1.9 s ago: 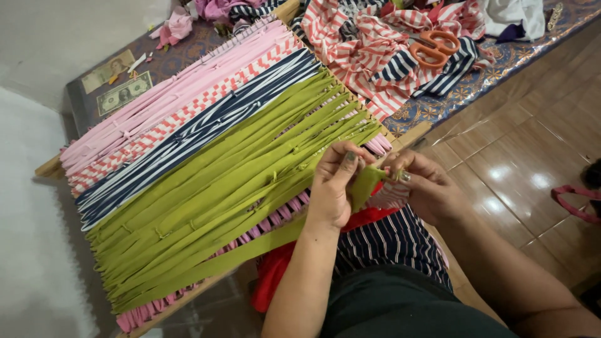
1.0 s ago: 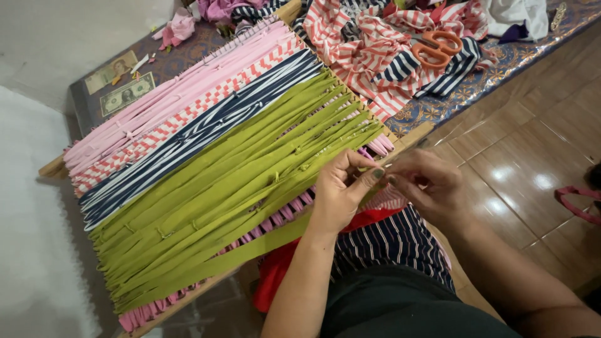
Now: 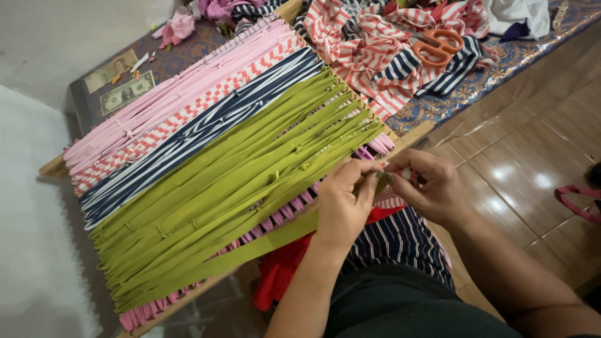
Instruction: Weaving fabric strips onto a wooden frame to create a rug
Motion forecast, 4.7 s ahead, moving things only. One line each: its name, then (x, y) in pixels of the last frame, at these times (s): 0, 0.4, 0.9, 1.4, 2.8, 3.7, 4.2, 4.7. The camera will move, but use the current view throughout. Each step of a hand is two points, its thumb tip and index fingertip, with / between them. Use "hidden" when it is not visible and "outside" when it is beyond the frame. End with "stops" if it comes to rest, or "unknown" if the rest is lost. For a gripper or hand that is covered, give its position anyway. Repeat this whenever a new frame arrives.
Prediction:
coral and white striped fabric strip: (392, 194) (386, 194) (388, 183) (378, 195) (390, 195) stops
left hand: (380, 174)/(384, 169) (377, 174)/(380, 174) (384, 176)/(383, 178) (353, 155)/(356, 166) (362, 189)/(369, 194) (365, 192)/(374, 191) (377, 191)/(381, 177) (379, 193)/(381, 191)
right hand: (389, 177)/(388, 171) (388, 170)/(386, 164) (380, 184)/(385, 175) (388, 190)/(385, 192) (414, 170)/(411, 186) (404, 176)/(396, 187) (387, 187)/(384, 200) (394, 174)/(390, 190)

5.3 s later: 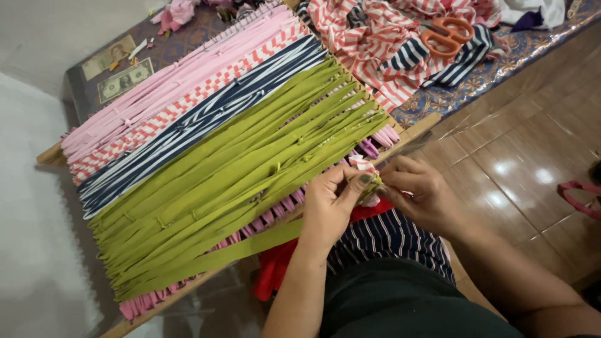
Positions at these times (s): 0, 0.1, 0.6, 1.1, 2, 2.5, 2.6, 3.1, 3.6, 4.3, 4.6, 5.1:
orange-handled scissors: (437, 32) (437, 32) (437, 32) (437, 32) (437, 32) (437, 32) (437, 32) (437, 32) (437, 32) (487, 6) (407, 138) (422, 131)
olive green fabric strip: (262, 241) (263, 239) (262, 241) (264, 246) (264, 242) (262, 240) (263, 241) (261, 242) (255, 242) (244, 217) stops
coral and white striped fabric strip: (369, 173) (368, 171) (371, 168) (376, 166) (377, 176) (385, 198) (385, 196) (388, 192) (373, 185) (364, 165) stops
left hand: (375, 174)/(375, 182) (365, 169)/(366, 183) (381, 187)/(374, 185) (380, 183)/(378, 179) (365, 166)/(371, 177) (372, 174)/(378, 181) (370, 173)/(377, 181) (371, 180)/(377, 179) (357, 155)/(355, 152) (337, 116)/(336, 110) stops
right hand: (377, 188)/(379, 192) (378, 189)/(378, 193) (385, 186)/(382, 187) (375, 194)/(388, 203) (363, 205)/(378, 210) (388, 183)/(387, 194) (392, 175)/(389, 188) (400, 168)/(400, 186) (446, 73)/(449, 68) (498, 54)/(521, 42) (430, 171)/(426, 143) (432, 168)/(429, 136)

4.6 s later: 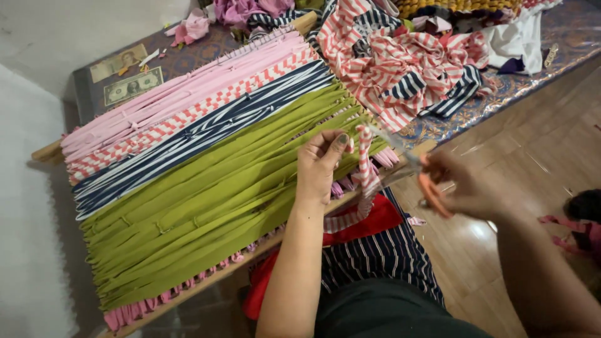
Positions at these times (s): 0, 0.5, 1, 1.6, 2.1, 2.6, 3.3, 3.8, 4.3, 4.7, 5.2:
orange-handled scissors: (416, 164) (430, 160) (418, 161) (416, 160) (405, 168) (407, 166) (408, 164) (405, 166) (423, 164) (402, 177) (398, 175)
left hand: (347, 141)/(346, 134) (341, 140)/(343, 137) (349, 139)/(351, 140) (352, 142)/(352, 140) (356, 145)/(360, 144) (359, 149)/(358, 149) (362, 150)/(363, 152) (359, 151)/(360, 150) (349, 144)/(347, 151) (359, 148)/(360, 142) (363, 153)/(364, 144)
right hand: (429, 198)/(426, 171) (432, 195)/(430, 165) (430, 208)/(442, 167) (433, 198)/(441, 170) (417, 208)/(419, 179) (423, 207)/(421, 178) (422, 189)/(423, 174) (416, 193)/(417, 181) (424, 186)/(413, 170) (410, 212)/(404, 192) (405, 205)/(401, 187)

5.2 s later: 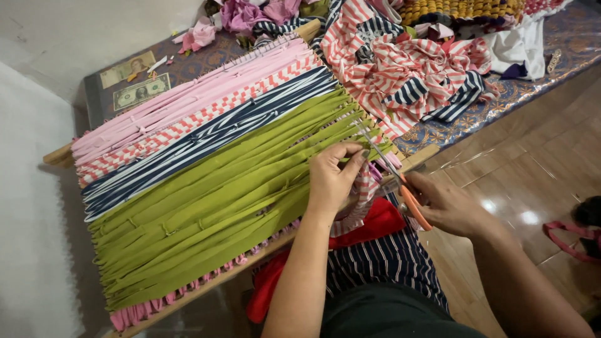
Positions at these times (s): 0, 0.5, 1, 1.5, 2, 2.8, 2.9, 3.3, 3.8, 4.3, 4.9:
orange-handled scissors: (397, 177) (408, 175) (414, 173) (394, 179) (391, 177) (388, 171) (388, 171) (389, 174) (424, 71) stops
olive green fabric strip: (254, 238) (253, 236) (253, 236) (253, 236) (254, 236) (252, 237) (252, 237) (252, 237) (255, 240) (259, 231) (274, 229)
coral and white striped fabric strip: (363, 199) (364, 197) (368, 195) (366, 198) (367, 195) (361, 196) (361, 196) (360, 196) (368, 196) (391, 165) (419, 185)
left hand: (364, 157)/(365, 149) (363, 152)/(363, 148) (352, 151)/(359, 146) (368, 157)/(362, 145) (358, 151)/(356, 142) (360, 152)/(359, 147) (362, 153)/(360, 148) (360, 156)/(358, 149) (364, 161)/(362, 153) (382, 168)/(387, 155) (366, 176)/(368, 164)
right hand: (407, 209)/(402, 191) (410, 195)/(408, 197) (412, 204)/(412, 188) (402, 211)/(401, 193) (401, 214)/(411, 192) (399, 211)/(408, 188) (399, 210)/(408, 189) (400, 208)/(411, 194) (434, 98)/(448, 108) (404, 148)/(393, 132) (429, 146)/(429, 143)

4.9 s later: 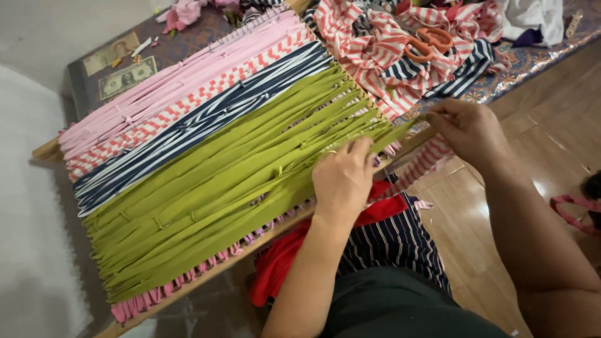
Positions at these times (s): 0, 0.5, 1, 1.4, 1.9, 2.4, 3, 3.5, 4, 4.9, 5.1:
olive green fabric strip: (270, 214) (271, 220) (246, 210) (228, 211) (222, 200) stops
coral and white striped fabric strip: (423, 162) (425, 164) (425, 124) (366, 119) (307, 154) (327, 178) (295, 180) (291, 179) stops
left hand: (365, 155)/(367, 142) (391, 166)/(394, 138) (316, 117)/(327, 100) (199, 103)/(198, 106) (386, 155)/(380, 123) (326, 176)/(323, 167) (358, 161)/(364, 170) (370, 167)/(361, 167) (353, 162)/(346, 163) (346, 170)/(340, 162) (348, 170)/(342, 163)
right hand: (433, 120)/(432, 118) (438, 127)/(438, 122) (471, 153)/(471, 153) (464, 129)/(455, 136) (407, 153)/(403, 153) (412, 148)/(415, 142) (468, 118)/(382, 96) (373, 168)/(372, 162) (384, 169)/(382, 150) (473, 21)/(472, 17) (424, 36)/(443, 34)

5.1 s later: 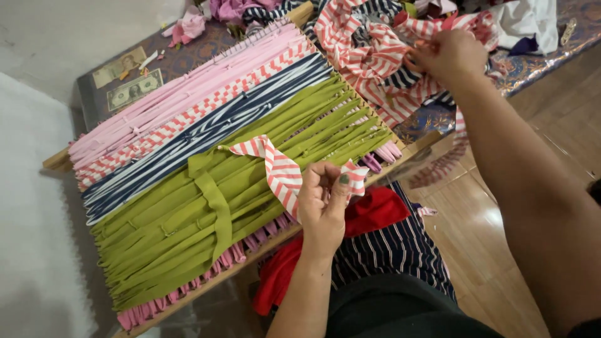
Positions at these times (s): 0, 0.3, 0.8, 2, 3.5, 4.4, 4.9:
orange-handled scissors: (416, 53) (436, 29) (427, 168) (389, 214) (393, 210) (416, 70) (412, 58)
left hand: (346, 180)/(340, 173) (340, 179)/(334, 172) (344, 163)/(337, 156) (356, 169)/(348, 158) (375, 179)/(376, 180) (361, 170)/(369, 177) (364, 178)/(371, 173)
right hand: (419, 50)/(438, 48) (438, 47)/(459, 46) (432, 202)/(415, 186) (406, 261)/(383, 221) (417, 236)/(389, 231) (412, 82)/(421, 66) (391, 141)/(387, 140)

